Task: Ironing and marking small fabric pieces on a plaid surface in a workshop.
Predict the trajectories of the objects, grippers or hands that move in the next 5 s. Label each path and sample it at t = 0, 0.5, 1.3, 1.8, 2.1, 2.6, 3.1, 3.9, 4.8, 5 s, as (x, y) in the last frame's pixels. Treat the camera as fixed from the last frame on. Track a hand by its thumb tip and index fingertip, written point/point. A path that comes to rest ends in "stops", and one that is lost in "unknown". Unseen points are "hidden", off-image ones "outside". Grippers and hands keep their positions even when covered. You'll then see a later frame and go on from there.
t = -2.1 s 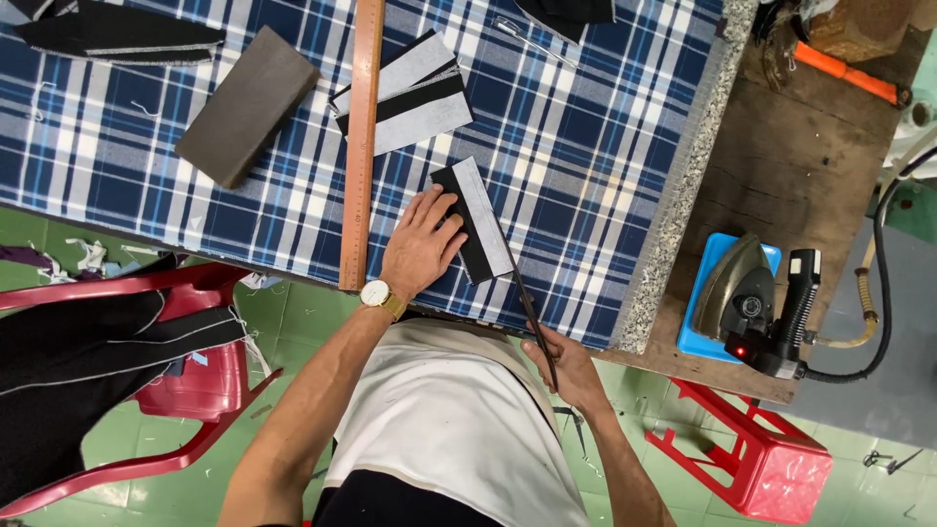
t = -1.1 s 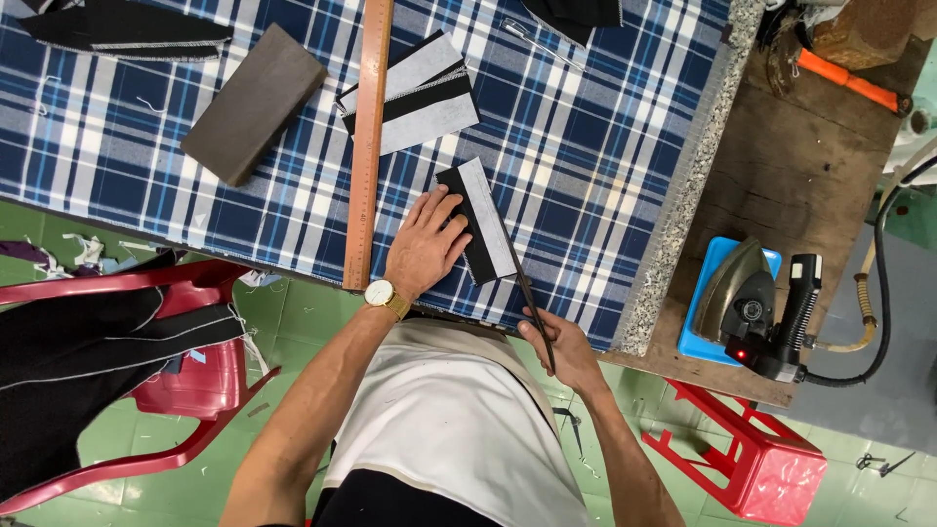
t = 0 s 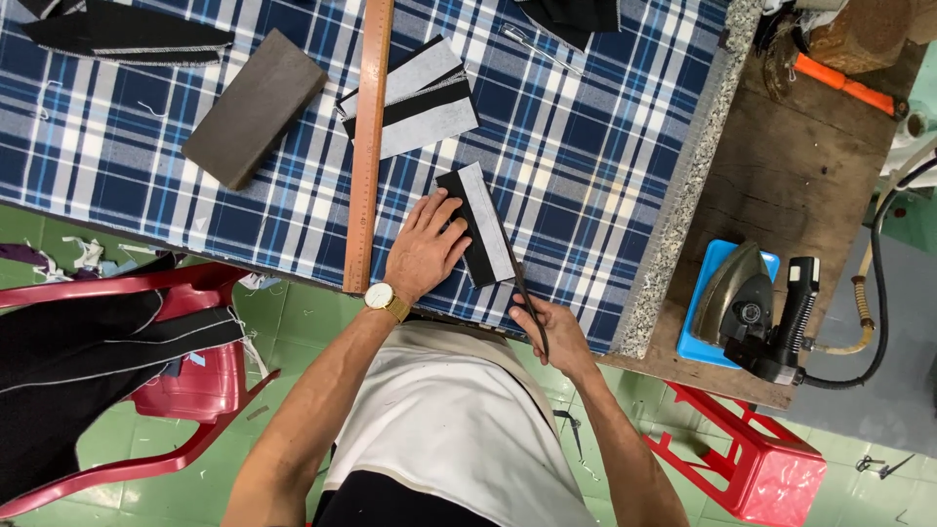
large dark tailor's scissors: (521, 285) (517, 274) (605, 227) (617, 213) (611, 206) stops
long wooden ruler: (367, 135) (367, 135) (367, 135) (367, 135) (367, 135) (374, 84) outside (94, 34) stops
stack of black and gray fabric pieces: (416, 100) (416, 100) (416, 100) (416, 100) (416, 100) (416, 100) (416, 100) (417, 100) (444, 127) (463, 174)
left hand: (474, 237)/(465, 222) (474, 237)/(464, 222) (495, 234)/(485, 220) (568, 348)/(574, 336) (470, 240)/(451, 211) (362, 229)/(354, 202) (158, 152)/(142, 124) (404, 136)/(402, 122) (436, 145)/(438, 134) (454, 185)/(456, 176)
right hand: (514, 314)/(516, 301) (507, 296)/(507, 293) (576, 267)/(591, 264) (596, 255)/(622, 243) (597, 260)/(619, 239) (496, 249)/(503, 224) (480, 246)/(489, 221) (468, 244)/(484, 211) (496, 223)/(496, 210) (530, 204)/(491, 189)

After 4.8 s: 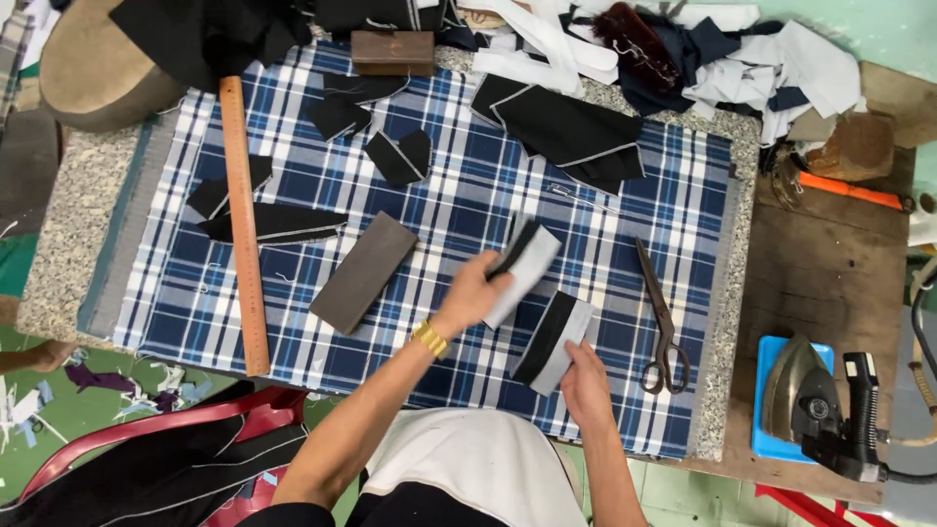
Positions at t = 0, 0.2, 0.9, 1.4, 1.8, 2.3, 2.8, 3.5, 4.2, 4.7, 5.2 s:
black and gray rectangular fabric piece: (553, 343) (545, 351) (543, 341) (551, 345) (537, 334) (545, 323) hidden hidden hidden hidden hidden
stack of black and gray fabric pieces: (520, 268) (544, 307) (539, 332) (547, 339) (534, 329) hidden hidden hidden hidden hidden hidden
long black fabric pieces with white edging: (278, 222) (278, 222) (280, 221) (269, 221) (507, 281) (528, 335) (593, 309) (690, 180) stops
left hand: (513, 281)/(513, 271) (535, 316)/(534, 306) (332, 244)/(314, 223) (312, 225)/(313, 224) (505, 320)/(517, 318) (515, 382)/(524, 389) (472, 334)/(475, 323) stops
right hand: (567, 338)/(562, 324) (597, 323)/(557, 308) (550, 324)/(549, 316) (549, 308)/(565, 322) (586, 309)/(538, 305) (527, 337)/(524, 326) (597, 305)/(602, 295) (680, 245)/(700, 235) (801, 414)/(861, 407) (817, 384)/(864, 389) (792, 391)/(858, 390)

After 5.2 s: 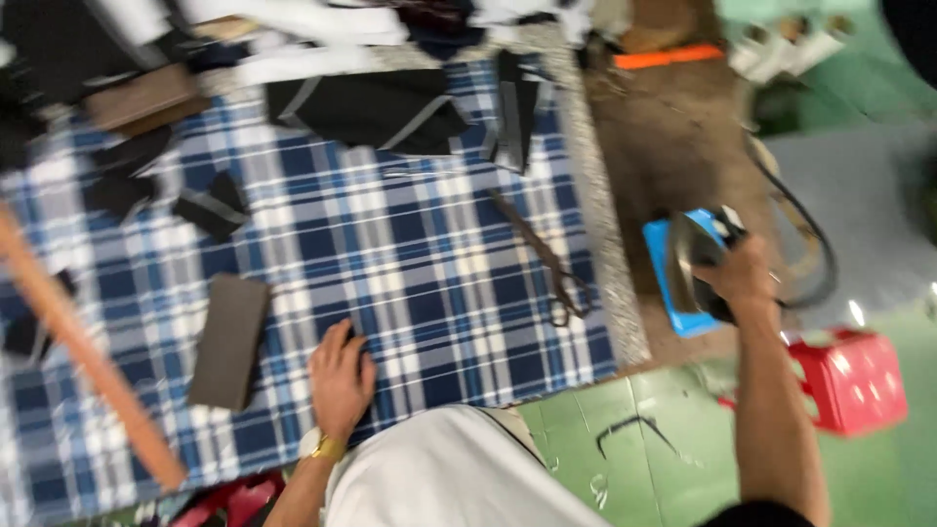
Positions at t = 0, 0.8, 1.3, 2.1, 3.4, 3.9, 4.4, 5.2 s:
large dark tailor's scissors: (549, 261) (546, 252) (545, 254) (527, 208) stops
gray-brown rectangular weight block: (230, 341) (238, 326) (127, 310) stops
steam iron with black handle: (707, 266) (709, 276) (709, 276) (709, 276) (714, 274) (711, 312) (471, 329) (368, 324)
curved black fabric strip: (212, 206) (212, 206) (213, 207) (237, 204) (381, 320) stops
left hand: (366, 357)/(364, 340) (263, 347)/(224, 325) (205, 255)/(206, 215) (255, 249)/(252, 238) (307, 347)/(293, 336) (291, 384)/(275, 370) (288, 382)/(272, 370) (165, 255)/(155, 254)
right hand: (692, 268)/(744, 243) (537, 294)/(548, 272) (550, 297)/(551, 280) (555, 233)/(542, 214) (717, 246)/(727, 250) (714, 276)/(733, 299) (431, 340)/(460, 318) (310, 338)/(354, 319)

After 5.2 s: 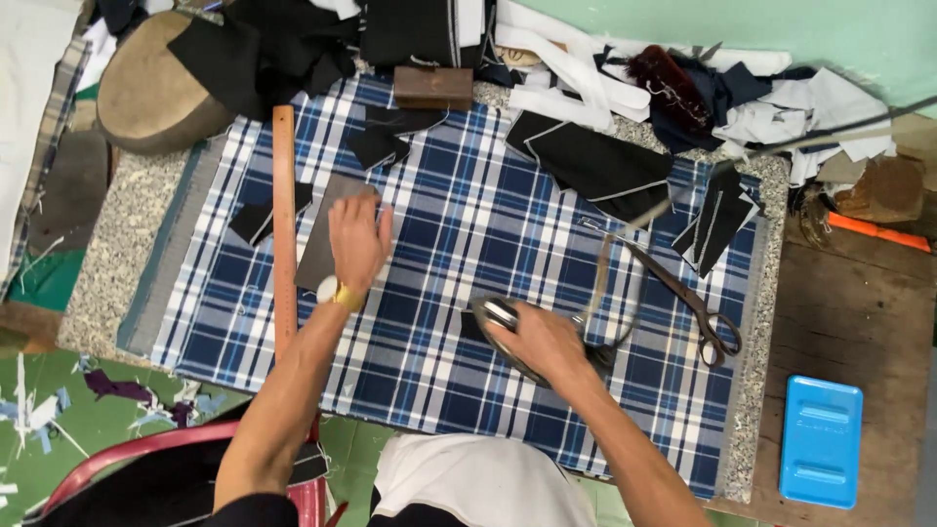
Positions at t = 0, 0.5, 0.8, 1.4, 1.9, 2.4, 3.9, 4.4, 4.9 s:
steam iron with black handle: (524, 340) (655, 413) (660, 417) (662, 418) (613, 372) (488, 288) (690, 412) stops
tapered black fabric strip: (376, 148) (425, 156) (593, 291) (514, 288) stops
curved black fabric strip: (404, 119) (404, 119) (404, 119) (404, 119) (404, 119) (404, 119) (564, 332) (503, 362) (513, 375)
left hand: (390, 208)/(381, 202) (435, 159)/(426, 163) (550, 290)/(549, 290) (481, 283)/(474, 276) (434, 300)/(433, 290) (399, 222)/(403, 220) (518, 327)/(518, 317) (436, 377)/(432, 354) (552, 444)/(554, 399)
right hand: (480, 329)/(510, 329) (637, 392)/(657, 410) (643, 391)/(662, 410) (642, 391)/(662, 408) (588, 355)/(614, 359) (441, 279)/(468, 273) (676, 376)/(696, 404) (679, 380)/(700, 394) (675, 378)/(698, 394)

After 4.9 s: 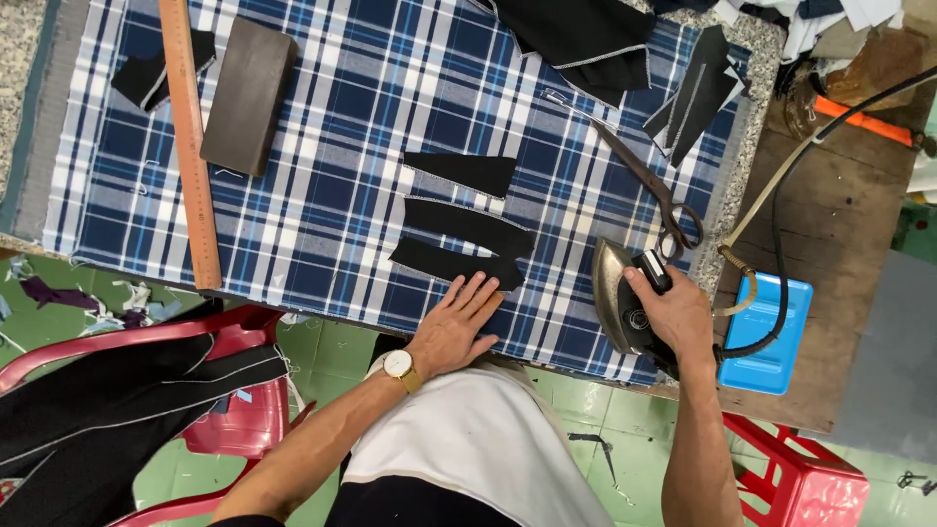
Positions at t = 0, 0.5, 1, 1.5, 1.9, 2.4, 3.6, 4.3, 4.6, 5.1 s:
steam iron with black handle: (638, 302) (542, 288) (396, 255) (529, 305) (594, 317) (595, 307) stops
pointed black fabric strip: (151, 76) (151, 76) (151, 76) (151, 76) (151, 76) (163, 85) (481, 151) (481, 145) (480, 130) (454, 131)
left hand: (500, 338)/(503, 294) (338, 255)/(326, 240) (292, 241)/(306, 241) (305, 238)/(310, 244) (203, 163)/(203, 149) (136, 94)/(139, 96) (466, 114)/(459, 102) (444, 148)/(443, 150) (441, 113)/(445, 114) (473, 183)/(476, 157)
right hand: (630, 271)/(651, 290) (509, 285)/(540, 279) (339, 264)/(376, 257) (487, 311)/(520, 323) (578, 294)/(610, 323) (579, 294)/(596, 293) (572, 287)/(596, 295) stops

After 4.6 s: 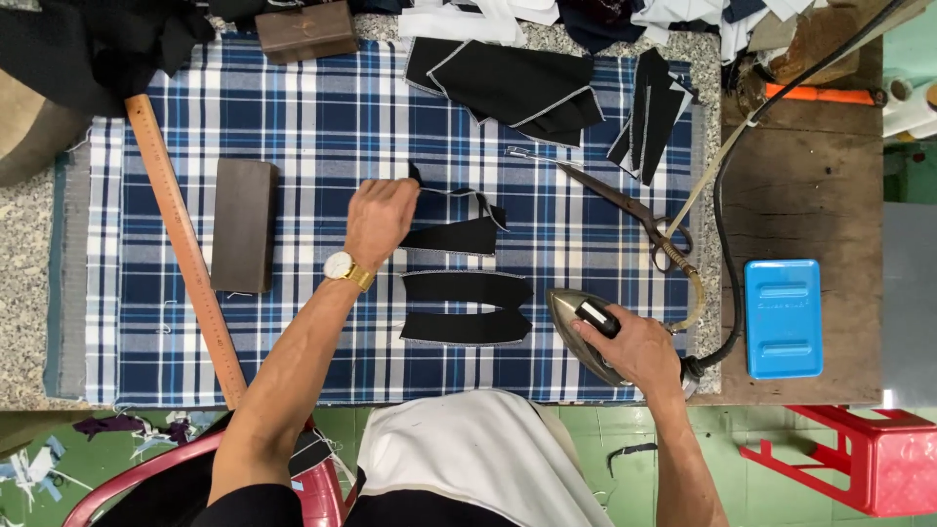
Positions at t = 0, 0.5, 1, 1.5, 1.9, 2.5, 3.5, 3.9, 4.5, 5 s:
steam iron with black handle: (600, 335) (598, 333) (597, 333) (483, 236) (402, 182) (563, 271) (431, 222) (447, 235) (622, 319) (627, 325)
pointed black fabric strip: (454, 195) (430, 202) (435, 196) (430, 194) (430, 194) (430, 194) (430, 194) (430, 194) (435, 194) (412, 180)
left hand: (414, 191)/(418, 191) (458, 247)/(456, 222) (468, 236)/(455, 206) (342, 244)/(331, 226) (341, 245)/(330, 229) (337, 245)/(329, 228) (337, 246)/(328, 230) (338, 244)/(329, 229) (395, 192)/(368, 187) (355, 199)/(342, 193)
right hand: (573, 324)/(599, 325) (571, 322)/(598, 320) (567, 322)/(593, 327) (440, 224)/(477, 232) (345, 171)/(397, 176) (526, 253)/(564, 274) (383, 207)/(425, 213) (399, 229)/(443, 240) (599, 297)/(627, 325) (607, 305)/(634, 332)

